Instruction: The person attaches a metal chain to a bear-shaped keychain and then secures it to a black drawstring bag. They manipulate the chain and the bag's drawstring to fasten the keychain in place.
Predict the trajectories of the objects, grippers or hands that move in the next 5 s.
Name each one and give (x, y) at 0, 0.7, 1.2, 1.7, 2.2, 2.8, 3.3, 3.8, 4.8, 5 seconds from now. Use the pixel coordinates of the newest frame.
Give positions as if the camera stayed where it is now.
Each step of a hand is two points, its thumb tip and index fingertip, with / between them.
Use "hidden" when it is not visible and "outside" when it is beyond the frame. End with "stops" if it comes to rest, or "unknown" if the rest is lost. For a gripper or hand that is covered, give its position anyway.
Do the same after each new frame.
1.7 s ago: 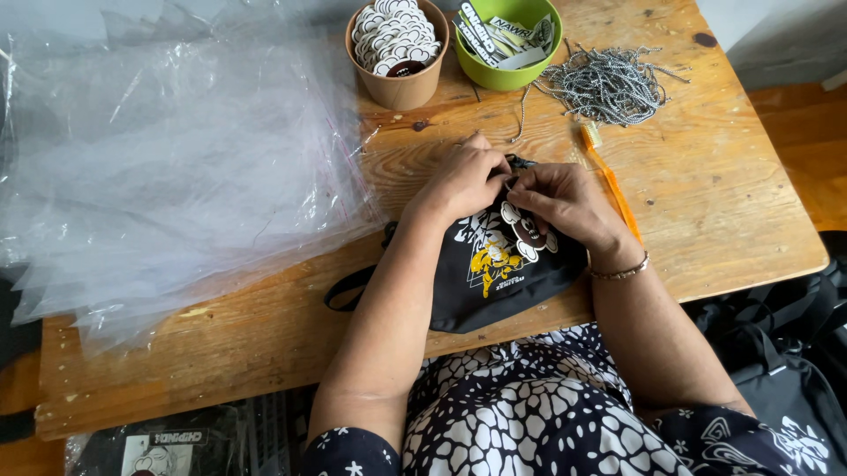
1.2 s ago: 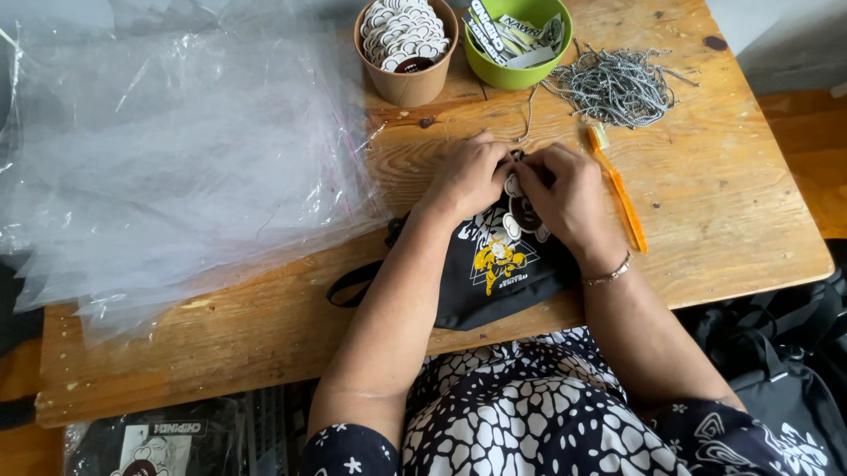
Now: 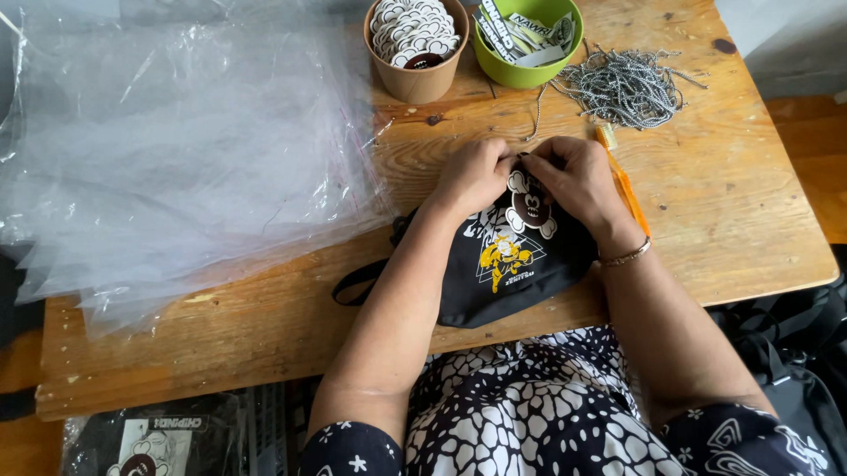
left hand: (510, 157)/(507, 164) (507, 166)/(507, 170) (511, 166)/(514, 167) (512, 166)/(513, 164) (513, 165)/(513, 170) (515, 173)/(518, 165) (513, 169)/(515, 164) stops
right hand: (528, 161)/(529, 165) (521, 170)/(523, 168) (518, 168)/(519, 165) (518, 172)/(519, 167) (521, 181)/(521, 175) (521, 177)/(522, 167) (519, 178)/(520, 167) (522, 177)/(525, 169) (518, 174)/(523, 166) (517, 171)/(522, 163)

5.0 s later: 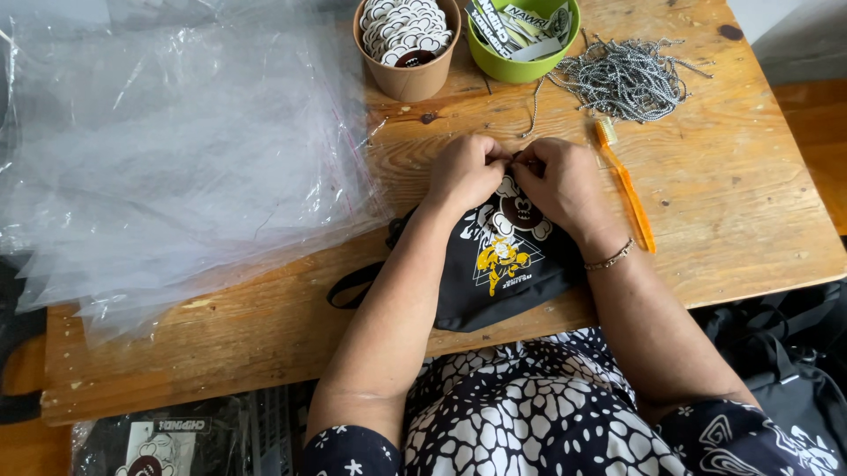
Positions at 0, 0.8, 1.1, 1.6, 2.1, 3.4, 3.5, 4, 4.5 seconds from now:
left hand: (507, 162)/(513, 159) (502, 165)/(514, 156) (502, 162)/(515, 150) (502, 165)/(512, 163) (506, 164)/(507, 167) (526, 152)/(518, 156) (526, 151)/(519, 154) (526, 140)/(519, 148) (525, 142)/(525, 144)
right hand: (514, 169)/(519, 160) (515, 164)/(520, 157) (515, 161)/(520, 157) (517, 164)/(520, 158) (514, 167)/(517, 160) (537, 145)/(533, 148) (535, 143)/(530, 147) (531, 163)/(526, 170) (527, 148)/(519, 169)

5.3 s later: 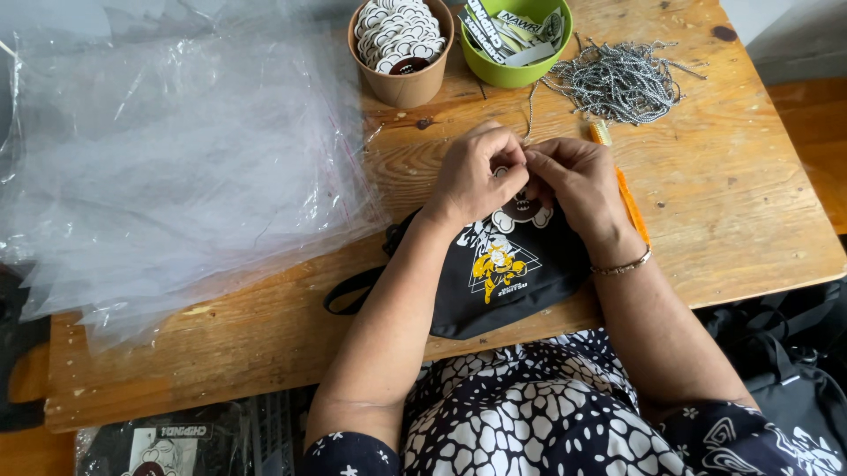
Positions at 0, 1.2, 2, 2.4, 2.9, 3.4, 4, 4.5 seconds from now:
short metal ball chain: (524, 149) (509, 155) (510, 151) (509, 156) (510, 163) stops
left hand: (525, 164)/(516, 163) (511, 147)/(516, 141) (514, 149)/(516, 138) (517, 154)/(517, 136) (514, 163)/(516, 151) stops
right hand: (525, 156)/(519, 161) (515, 164)/(509, 163) (513, 165)/(508, 165) (515, 162)/(517, 161) (512, 164)/(518, 163) (512, 160)/(525, 157) (513, 164)/(515, 162) (514, 171)/(513, 166)

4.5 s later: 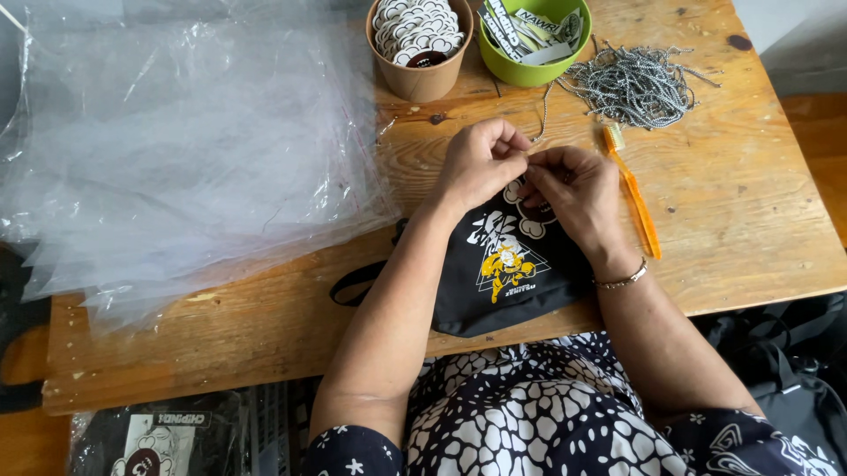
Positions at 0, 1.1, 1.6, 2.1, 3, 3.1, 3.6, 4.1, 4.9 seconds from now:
bear-shaped keychain tag: (533, 208) (538, 202) (541, 202) (545, 203) (550, 207) (550, 207) (550, 213) (537, 211) (528, 206)
short metal ball chain: (528, 160) (536, 157) (539, 159) (543, 161) (545, 168) (544, 166) (551, 172) (535, 162) (530, 155)
left hand: (521, 159)/(528, 147) (531, 163)/(538, 156) (533, 162)/(540, 153) (536, 166)/(546, 155) (546, 168)/(539, 170) (544, 165)/(537, 168) (548, 173)/(540, 176) (536, 170)/(543, 154) (537, 154)/(541, 159)
right hand: (528, 170)/(527, 165) (537, 168)/(536, 158) (540, 164)/(544, 159) (545, 167)/(546, 161) (546, 169)/(551, 167) (545, 168)/(550, 164) (552, 172)/(555, 164) (543, 167)/(536, 162) (536, 162)/(531, 169)

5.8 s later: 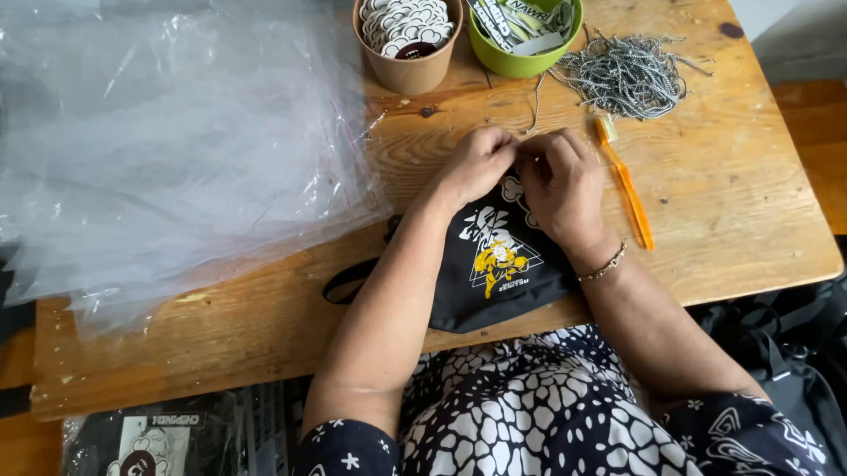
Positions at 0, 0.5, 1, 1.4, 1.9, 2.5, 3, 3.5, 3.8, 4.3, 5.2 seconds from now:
bear-shaped keychain tag: (520, 197) (528, 196) (534, 198) (536, 196) (538, 197) (534, 196) (537, 193) (545, 193) (548, 197) (541, 200) (521, 204)
short metal ball chain: (519, 144) (521, 146) (526, 151) (525, 153) (522, 152) (532, 151) (523, 148) (529, 149) (532, 156) (528, 165) (523, 149)
left hand: (523, 141)/(523, 151) (519, 147)/(521, 154) (521, 160)/(525, 149) (521, 160)/(522, 155) (522, 152)/(521, 153) (530, 150)/(530, 148) (526, 153)/(526, 151) (524, 148)/(524, 151) (533, 159)/(528, 158) (525, 169)/(538, 148) (531, 150)/(536, 154)
right hand: (524, 155)/(524, 148) (524, 151)/(531, 143) (526, 142)/(534, 152) (532, 142)/(539, 152) (529, 151)/(539, 146) (524, 156)/(521, 156) (529, 155)/(524, 148) (531, 152)/(533, 151) (535, 155)/(539, 154) (536, 167)/(534, 157) (532, 154)/(527, 150)

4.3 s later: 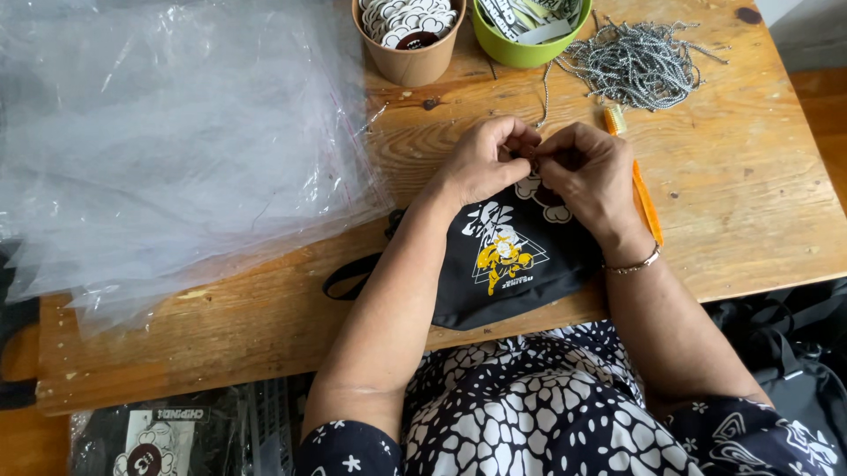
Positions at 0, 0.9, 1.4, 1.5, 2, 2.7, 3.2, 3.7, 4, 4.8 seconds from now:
bear-shaped keychain tag: (545, 196) (525, 200) stops
short metal ball chain: (532, 159) (527, 142) (528, 146) (533, 146) (531, 152) (533, 156) (533, 154) (531, 159) stops
left hand: (529, 164)/(542, 142) (535, 143)/(541, 147) (537, 146)/(545, 149) (540, 153)/(545, 149) (530, 162)/(535, 160) (539, 158)/(535, 160) (530, 154)/(530, 154) (535, 163)/(531, 157) (535, 166)/(530, 157) (523, 164)/(532, 143)

